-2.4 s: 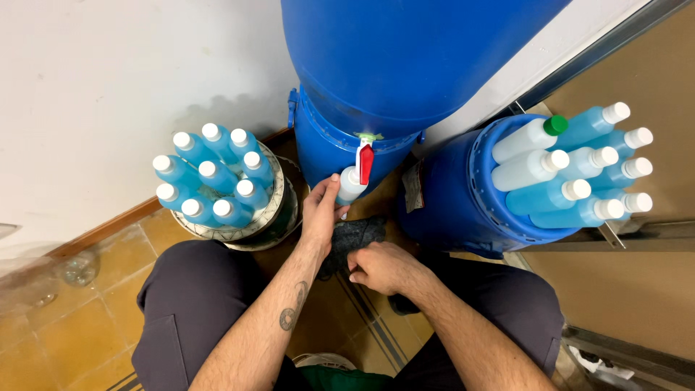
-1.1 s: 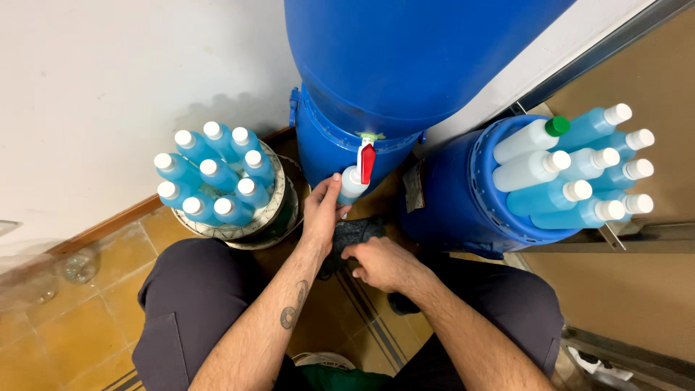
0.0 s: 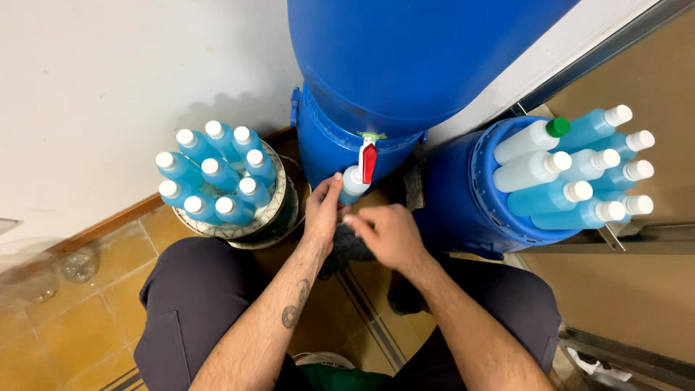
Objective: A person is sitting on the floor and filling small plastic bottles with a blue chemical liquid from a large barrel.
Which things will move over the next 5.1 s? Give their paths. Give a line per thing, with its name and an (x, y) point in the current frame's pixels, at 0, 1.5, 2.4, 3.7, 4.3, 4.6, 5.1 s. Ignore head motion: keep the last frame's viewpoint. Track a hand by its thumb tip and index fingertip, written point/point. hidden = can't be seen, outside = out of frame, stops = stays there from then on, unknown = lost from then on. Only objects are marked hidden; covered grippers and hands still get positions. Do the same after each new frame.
small plastic bottle (white-capped): (353, 186) (352, 184) (351, 187) (369, 206) (362, 201) (363, 200) (371, 204)
white screw cap: hidden (401, 177) hidden (388, 201) (373, 194) (372, 191) (385, 200)
red tap handle: (369, 164) (370, 164) (360, 151) stops
left hand: (341, 172)/(347, 179) (349, 192)/(348, 172) (369, 195)/(349, 170) (385, 223)/(368, 192) (377, 216)/(358, 188) (376, 212)/(358, 186) (383, 220)/(365, 187)
right hand: (344, 224)/(360, 241) (367, 182)/(364, 140) (349, 149)/(376, 149) (372, 207)/(381, 189) (386, 188)/(403, 219) (408, 176)/(397, 194) (374, 202)/(377, 186)

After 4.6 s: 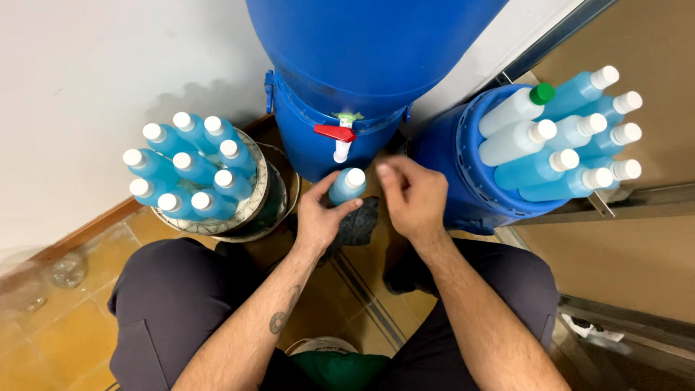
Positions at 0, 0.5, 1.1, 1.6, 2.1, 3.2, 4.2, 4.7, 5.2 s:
small plastic bottle (white-capped): (346, 187) (352, 190) (600, 47) (545, 88) hidden (537, 96) stops
white screw cap: (355, 177) (366, 186) (673, 21) (568, 76) stops
small plastic bottle (green-capped): (509, 113) (509, 113) (509, 113) (509, 113) (494, 117) (348, 206) (339, 178) (330, 172) (336, 178)
green screw cap: (542, 93) (542, 93) (542, 93) (542, 93) hidden (353, 196) (389, 165) hidden hidden
red tap handle: (336, 133) (336, 133) (336, 133) (336, 133) (336, 133) (336, 133) (336, 133) (345, 136) (353, 142)
left hand: (362, 198)/(342, 172) (368, 206)/(349, 173) (369, 206)/(371, 189) (370, 205)/(373, 193) (368, 203)/(370, 193) (372, 221)/(360, 197) (365, 195)/(340, 173) (358, 178)/(343, 166) (355, 181)/(343, 165)
right hand: (388, 159)/(380, 178) (357, 188)/(359, 172) (634, 22)/(646, 22) (545, 76)/(571, 86) (491, 99)/(519, 102) (370, 190)/(343, 165) (371, 140)/(365, 147) (308, 120)/(326, 131) (336, 158)/(343, 142)

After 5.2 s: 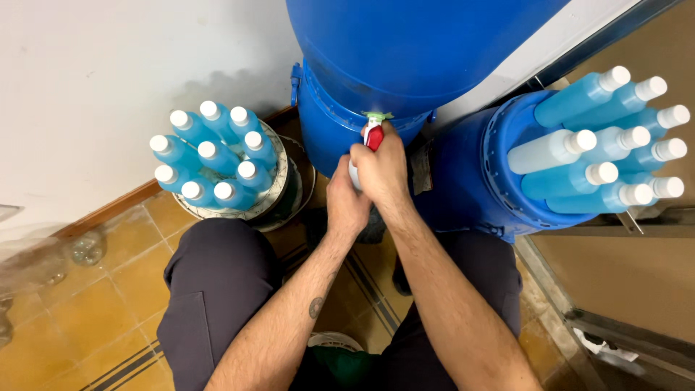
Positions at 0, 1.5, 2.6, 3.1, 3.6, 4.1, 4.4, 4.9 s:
left hand: (374, 178)/(362, 160) (336, 167)/(338, 174) (340, 165)/(341, 169) stops
right hand: (357, 153)/(364, 137) (353, 284)/(369, 286) (354, 279)/(360, 280) (359, 273)/(360, 279) (370, 274)/(347, 268) (362, 273)/(348, 269) (354, 274)/(354, 271) (355, 273)/(352, 269)

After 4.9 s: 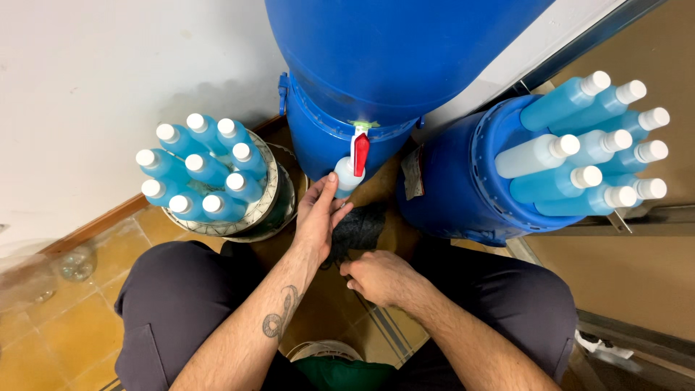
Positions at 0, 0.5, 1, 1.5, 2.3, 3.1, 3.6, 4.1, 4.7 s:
small plastic bottle (green-capped): (347, 177) (347, 177) (347, 177) (347, 176) (346, 177) (340, 176) (344, 175) (368, 205) (355, 204)
green screw cap: hidden hidden hidden hidden (395, 168) hidden hidden (401, 189) (376, 199)
red tap handle: (361, 154) (361, 154) (361, 154) (361, 154) (361, 155) (353, 147) stops
left hand: (333, 174)/(334, 178) (334, 173)/(333, 178) (334, 172)/(334, 176) (331, 173)/(332, 172) (333, 172)/(333, 171) (342, 189)/(331, 163) (365, 182)/(340, 160) (387, 219)/(370, 192) (377, 217)/(361, 189)
right hand: (349, 282)/(347, 277) (355, 274)/(342, 276) (345, 256)/(335, 265) (364, 179)/(357, 176) (360, 173)/(354, 129) (335, 161)/(349, 132) (396, 155)/(383, 149) (391, 183)/(386, 175) (372, 204)/(367, 185)

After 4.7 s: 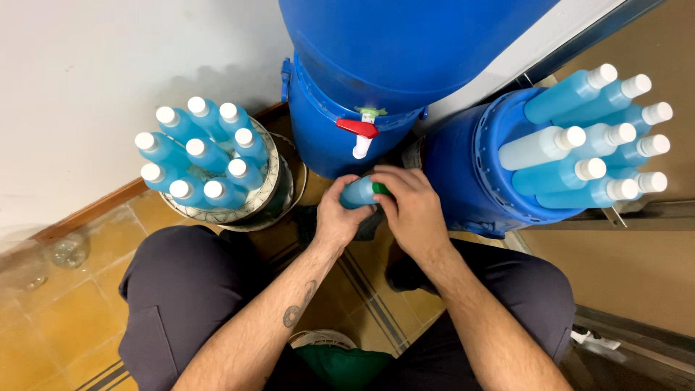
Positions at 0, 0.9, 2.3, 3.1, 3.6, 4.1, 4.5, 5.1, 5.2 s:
small plastic bottle (green-capped): (357, 193) (358, 190) (541, 105) (539, 117) stops
green screw cap: (380, 188) (376, 183) (580, 85) (574, 99) stops
small plastic bottle (white-capped): (535, 148) (535, 148) (535, 148) (516, 131) (367, 207) (365, 210) (361, 203) (355, 187) (354, 185)
white screw cap: (572, 137) (572, 137) hidden hidden (377, 199) (392, 197) (407, 173) hidden hidden
left hand: (377, 207)/(361, 180) (375, 204)/(360, 176) (386, 205)/(387, 187) (382, 208)/(386, 196) (382, 227)/(373, 203) (390, 231)/(377, 204) (384, 222)/(370, 196) (371, 174)/(354, 162) (371, 176)/(355, 164)
right hand: (374, 194)/(370, 174) (382, 172)/(393, 181) (557, 92)/(572, 85) (502, 137)/(530, 141) (365, 206)/(372, 198) (403, 185)/(377, 176) (376, 156)/(367, 152) (325, 116)/(345, 132) (324, 119)/(344, 130)

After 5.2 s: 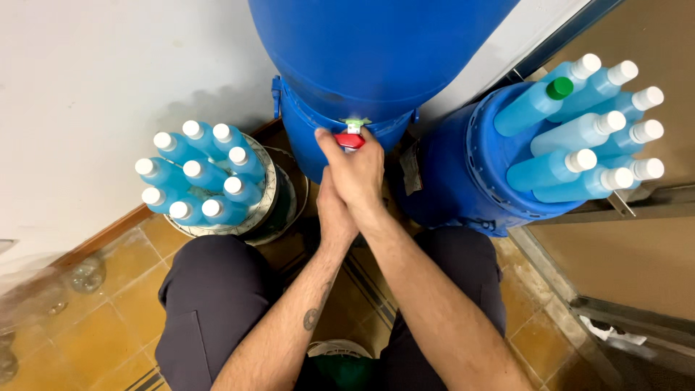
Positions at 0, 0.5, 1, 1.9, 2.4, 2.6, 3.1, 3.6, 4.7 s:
small plastic bottle (white-capped): (351, 191) (345, 179) (346, 177) (347, 177) (346, 177) (346, 176) stops
red tap handle: (350, 140) (357, 145) (359, 150) stops
left hand: (367, 181)/(351, 171) (367, 186)/(352, 166) (368, 190)/(344, 164) (346, 202)/(342, 178) (336, 200)/(340, 178) (332, 197)/(337, 180) (325, 172)/(332, 178) (328, 169)/(331, 173) (330, 166)/(333, 175)
right hand: (315, 129)/(337, 138) (351, 164)/(349, 142) (400, 140)/(395, 141) (353, 278)/(358, 280) (355, 282)/(357, 282) (352, 279)/(356, 282) (338, 275)/(360, 282) (346, 275)/(367, 281) (334, 276)/(355, 277)

